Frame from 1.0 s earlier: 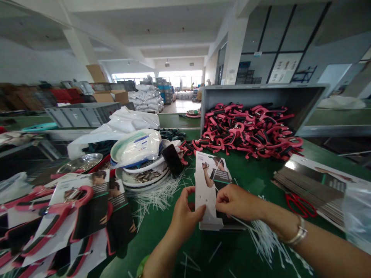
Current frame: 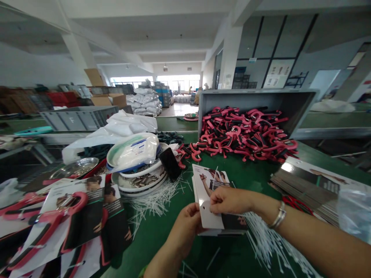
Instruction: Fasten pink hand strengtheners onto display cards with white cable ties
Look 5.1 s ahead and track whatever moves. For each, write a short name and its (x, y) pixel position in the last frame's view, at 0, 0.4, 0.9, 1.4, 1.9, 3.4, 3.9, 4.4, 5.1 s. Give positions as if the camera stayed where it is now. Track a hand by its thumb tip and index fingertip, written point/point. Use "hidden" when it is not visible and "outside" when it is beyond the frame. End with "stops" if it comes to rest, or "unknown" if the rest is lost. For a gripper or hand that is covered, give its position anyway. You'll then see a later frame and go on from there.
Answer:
printed display card: (214, 195) (213, 195) (217, 190) (226, 184) (223, 184) (214, 198) (214, 199) (214, 197) (219, 201)
pink and black hand strengthener: hidden hidden hidden hidden hidden (191, 149) (194, 150) (191, 146) (218, 187)
white cable tie: (210, 203) (209, 206) (209, 195) (224, 191) (228, 196) (221, 210) stops
white cable tie: (215, 175) (215, 172) (216, 170) hidden hidden (196, 199) (196, 199) (196, 199) (202, 188)
left hand: (209, 208)/(206, 208) (197, 201)/(190, 202) (216, 195)/(216, 194) (227, 186)/(225, 188) (231, 194)/(228, 201) (212, 222)/(205, 198) (213, 220)/(206, 198) (212, 220)/(206, 198) (210, 217)/(202, 193)
right hand: (213, 210)/(216, 214) (217, 213)/(213, 196) (222, 206)/(219, 193) (235, 195)/(228, 191) (234, 197)/(227, 192) (188, 154)/(189, 150) (193, 155)/(195, 152) (194, 150)/(195, 148) (234, 199)/(219, 191)

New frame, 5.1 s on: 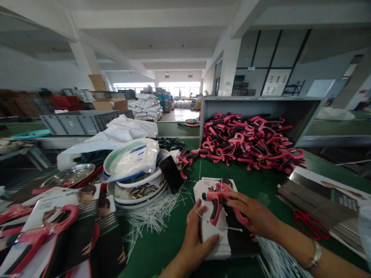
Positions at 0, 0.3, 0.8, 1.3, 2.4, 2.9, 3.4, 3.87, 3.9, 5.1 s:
pink and black hand strengthener: (224, 201) (223, 203) (222, 203) (223, 203) (224, 205) (224, 207) (223, 208) (219, 203) (220, 203) (216, 205)
white cable tie: (228, 228) (228, 228) (228, 228) (228, 228) (228, 228) (228, 228) (228, 228) (228, 228) (228, 228) (209, 219)
white cable tie: (205, 201) (208, 196) (212, 188) (221, 197) (222, 196) (220, 195) (218, 194) hidden hidden hidden
left hand: (216, 238)/(206, 208) (215, 241)/(203, 205) (215, 188)/(213, 183) (225, 193)/(227, 193) (224, 203)/(227, 199) (226, 195)/(225, 196) (223, 201)/(220, 195) (218, 201)/(216, 194) (219, 201)/(216, 194) (204, 217)/(201, 215)
right hand: (242, 215)/(225, 205) (247, 217)/(223, 201) (225, 212)/(221, 212) (223, 204)/(222, 208) (220, 201)/(228, 205) (223, 198)/(220, 197) (222, 196)/(220, 198) (225, 210)/(220, 214) (224, 210)/(220, 215) (216, 221)/(215, 222)

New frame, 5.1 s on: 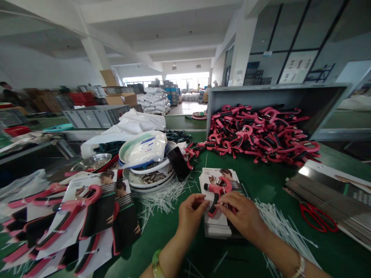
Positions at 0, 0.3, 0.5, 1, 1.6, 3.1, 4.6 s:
red-handled scissors: (317, 217) (317, 217) (317, 217) (317, 217) (317, 217) (317, 217) (297, 200)
white cable tie: (213, 204) (213, 201) (213, 201) (214, 199) (215, 200) (213, 201) (209, 194)
right hand: (219, 205)/(218, 206) (217, 201)/(214, 203) (217, 202)/(215, 204) (218, 201)/(215, 202) (217, 201)/(215, 202) (220, 202)/(218, 209) (297, 205)/(291, 195)

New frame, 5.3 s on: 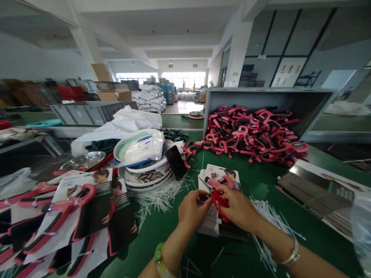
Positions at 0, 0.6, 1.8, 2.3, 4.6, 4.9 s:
printed display card: (223, 193) (221, 194) (224, 197) (224, 198) hidden (79, 197)
pink and black hand strengthener: (219, 189) (219, 190) (224, 192) (225, 193) hidden (71, 196)
red-handled scissors: (217, 200) (220, 202) (247, 196) (243, 203) (299, 201) (307, 207)
left hand: (211, 198)/(208, 195) (214, 202)/(210, 195) (224, 195)/(224, 200) (224, 195)/(223, 200) unknown
right hand: (219, 204)/(214, 192) (223, 212)/(213, 194) (255, 199)/(239, 191) (248, 204)/(238, 196) (296, 200)/(292, 197) (276, 203)/(274, 203)

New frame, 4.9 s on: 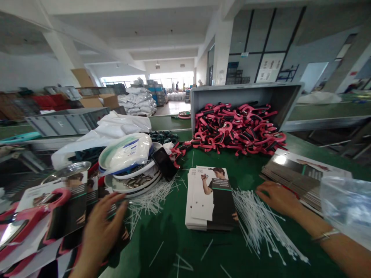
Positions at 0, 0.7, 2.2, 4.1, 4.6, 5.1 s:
printed display card: (212, 196) (205, 191) (205, 187) (203, 192) (185, 187) (185, 187)
white cable tie: hidden (264, 194) (221, 178) hidden (183, 181) (181, 178)
left hand: (128, 205)/(126, 199) (193, 190)/(185, 193) (201, 188)/(193, 176) (193, 194)/(196, 182) (185, 190)/(188, 182) (185, 191)/(187, 185)
right hand: (259, 190)/(257, 191) (258, 185)/(258, 190) (219, 190)/(218, 192) unknown

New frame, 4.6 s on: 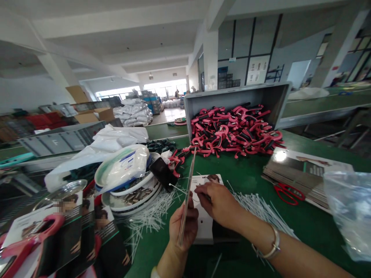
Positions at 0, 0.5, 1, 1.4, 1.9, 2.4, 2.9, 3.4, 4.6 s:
printed display card: (187, 198) (187, 197) (206, 197) (209, 199) (211, 201) (207, 202) (209, 202) (207, 196) (208, 194)
white cable tie: (183, 192) (180, 189) (198, 179) (206, 178) (206, 169) (202, 174) (204, 173) (208, 171) (211, 170)
white cable tie: hidden hidden hidden hidden hidden hidden (247, 185) (227, 203) (216, 200)
left hand: (186, 202)/(188, 193) (187, 203)/(188, 196) (195, 201)/(193, 189) (200, 203)/(195, 188) (202, 203)/(198, 190) (198, 204)/(190, 189) (199, 211)/(191, 192) (199, 209)/(193, 192) (193, 197)/(198, 196)
right hand: (200, 195)/(194, 198) (197, 195)/(192, 200) (215, 181)/(210, 174) (207, 186)/(205, 184) (216, 168)/(216, 164) (250, 202)/(249, 207) (248, 189)/(249, 193) (223, 199)/(224, 201) (217, 207)/(211, 206)

